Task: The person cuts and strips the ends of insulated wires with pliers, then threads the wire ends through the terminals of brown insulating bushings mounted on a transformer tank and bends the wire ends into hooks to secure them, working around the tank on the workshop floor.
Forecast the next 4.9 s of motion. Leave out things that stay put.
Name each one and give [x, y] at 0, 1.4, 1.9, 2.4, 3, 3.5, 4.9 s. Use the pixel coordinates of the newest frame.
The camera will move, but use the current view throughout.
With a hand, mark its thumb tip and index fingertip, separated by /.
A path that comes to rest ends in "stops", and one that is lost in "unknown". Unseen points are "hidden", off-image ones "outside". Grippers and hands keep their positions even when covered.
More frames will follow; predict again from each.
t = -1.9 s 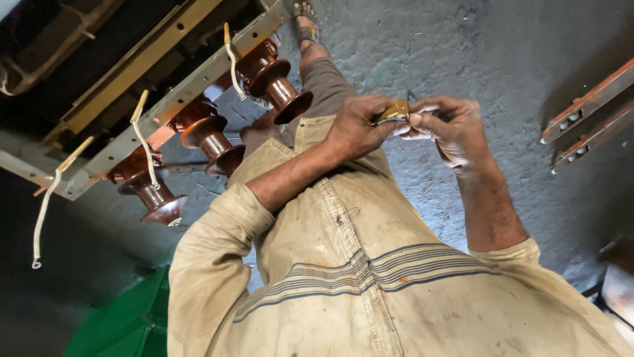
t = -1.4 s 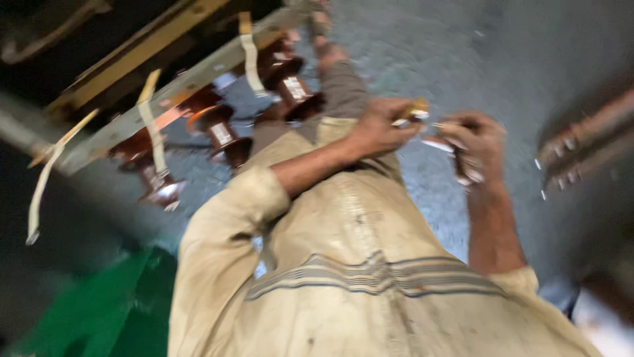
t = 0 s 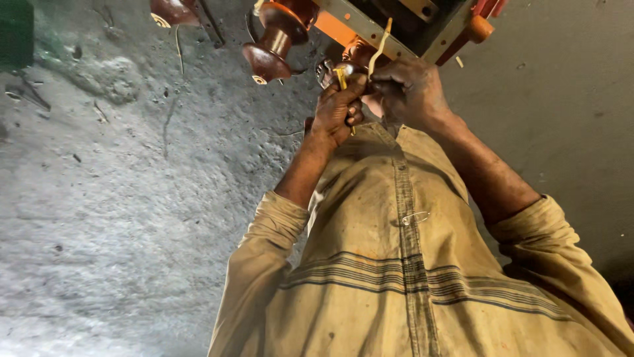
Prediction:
brass terminal rod with washer: [343, 81] [354, 97] [351, 94] [358, 93] [358, 87] [354, 85] [356, 95]
left hand: [361, 79]/[360, 81] [373, 100]/[369, 82] [374, 102]/[371, 82] [380, 102]/[377, 82] [381, 96]/[383, 85] [374, 91]/[374, 86] [361, 102]/[365, 96]
right hand: [379, 88]/[376, 76] [373, 82]/[382, 81] [368, 85]/[385, 84] [373, 80]/[395, 87] [382, 77]/[390, 80] [379, 90]/[376, 80] [367, 88]/[362, 82]

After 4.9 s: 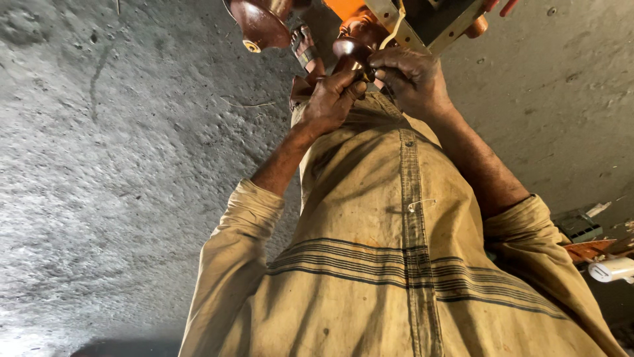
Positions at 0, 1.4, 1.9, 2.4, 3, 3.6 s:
left hand: [367, 85]/[368, 77] [365, 92]/[370, 74] [369, 93]/[372, 78] [365, 93]/[370, 77] [364, 98]/[367, 90] [357, 100]/[368, 89]
right hand: [377, 70]/[374, 63] [374, 70]/[370, 62] [377, 74]/[382, 70] [383, 75]/[391, 50] [375, 72]/[388, 79] [373, 74]/[377, 73]

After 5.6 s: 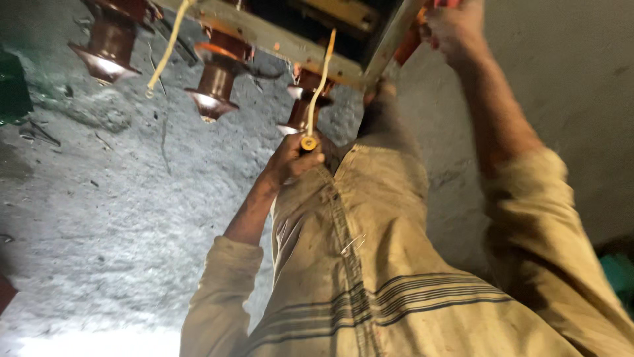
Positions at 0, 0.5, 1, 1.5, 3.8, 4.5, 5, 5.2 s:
brass terminal rod with washer: [309, 144] [319, 154] [309, 156] hidden [345, 153] [338, 180] [334, 189] [350, 186]
white wire with yellow sleeve: [321, 86] [323, 111] [317, 112] [317, 111] [338, 80] [343, 84] [345, 90] [345, 89]
red-handled pliers: [436, 7] [353, 170] [341, 164] [344, 160] hidden hidden hidden hidden
left hand: [324, 158]/[314, 157] [323, 165]/[319, 158] [319, 169]/[312, 161] [317, 194]/[333, 166] [360, 166]/[358, 151] [324, 166]/[342, 146] [339, 175]/[345, 160] [350, 173]/[358, 160]
right hand: [425, 2]/outside [364, 189]/[367, 180] [360, 183]/[357, 170] [374, 168]/[360, 139] unknown

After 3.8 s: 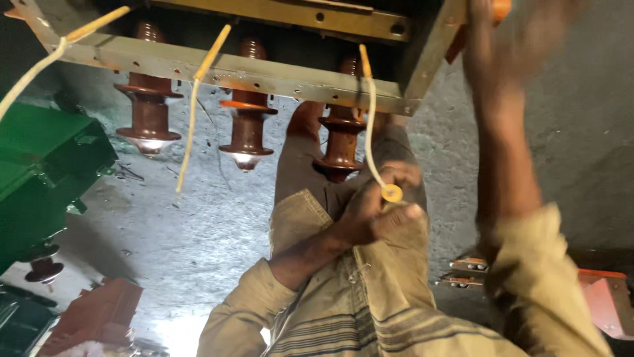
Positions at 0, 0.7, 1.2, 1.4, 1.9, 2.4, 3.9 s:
brass terminal rod with washer: [392, 193] [390, 216] [387, 224] [405, 216] [406, 215] [378, 233] [404, 184]
white wire with yellow sleeve: [372, 111] [379, 117] [383, 120] [383, 118] [384, 116] [385, 128] [381, 100]
left hand: [413, 212]/[409, 187] [370, 215]/[388, 189] [390, 219]/[394, 200] [402, 213]/[410, 198] [407, 213]/[411, 196] [379, 216]/[402, 206] [396, 182]/[417, 164]

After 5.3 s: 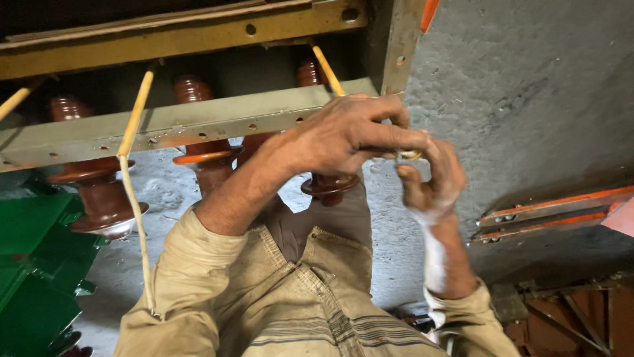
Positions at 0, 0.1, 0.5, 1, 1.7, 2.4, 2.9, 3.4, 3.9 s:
brass terminal rod with washer: [412, 156] [416, 154] [415, 143] [405, 125] [393, 128] [371, 143] [366, 158] [367, 173] [366, 195]
white wire with yellow sleeve: [334, 83] [333, 81] [330, 71] [329, 63] [322, 57] [320, 52] [355, 109] [345, 87] [346, 99]
left hand: [392, 161]/[422, 137] [399, 156]/[425, 138] [390, 143]/[417, 124] [395, 126]/[408, 103] [373, 122]/[398, 98] [374, 113]/[380, 97] [355, 114]/[358, 84] [308, 71]/[306, 49] [329, 76]/[330, 71]
right hand: [408, 167]/[413, 145] [408, 162]/[417, 142] [404, 152]/[415, 136] [407, 134]/[397, 133] [390, 134]/[391, 125] [388, 118]/[362, 125] [380, 134]/[366, 121] [367, 112]/[369, 119] [350, 122]/[340, 131]

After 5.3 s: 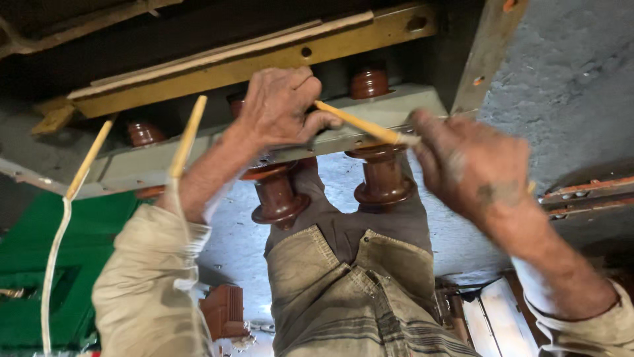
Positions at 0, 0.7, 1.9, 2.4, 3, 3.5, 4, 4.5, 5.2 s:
brass terminal rod with washer: [530, 185] [433, 107] hidden hidden hidden hidden hidden hidden hidden
white wire with yellow sleeve: [365, 126] [373, 109] hidden hidden hidden hidden hidden [310, 82] [314, 95]
left hand: [340, 127]/[301, 101] [348, 119]/[326, 103] [330, 88]/[329, 88] [332, 88]/[332, 88] [335, 76]/[336, 77] [319, 98]/[320, 91] [329, 98]/[332, 91] [327, 114]/[323, 96] [317, 115]/[317, 96]
right hand: [415, 150]/[414, 122] [455, 126]/[448, 107] [412, 69]/[413, 59] [406, 80]/[405, 57] [401, 71]/[413, 62] [366, 80]/[376, 72] [351, 81]/[370, 72] [333, 75]/[336, 71] [323, 77]/[334, 68]

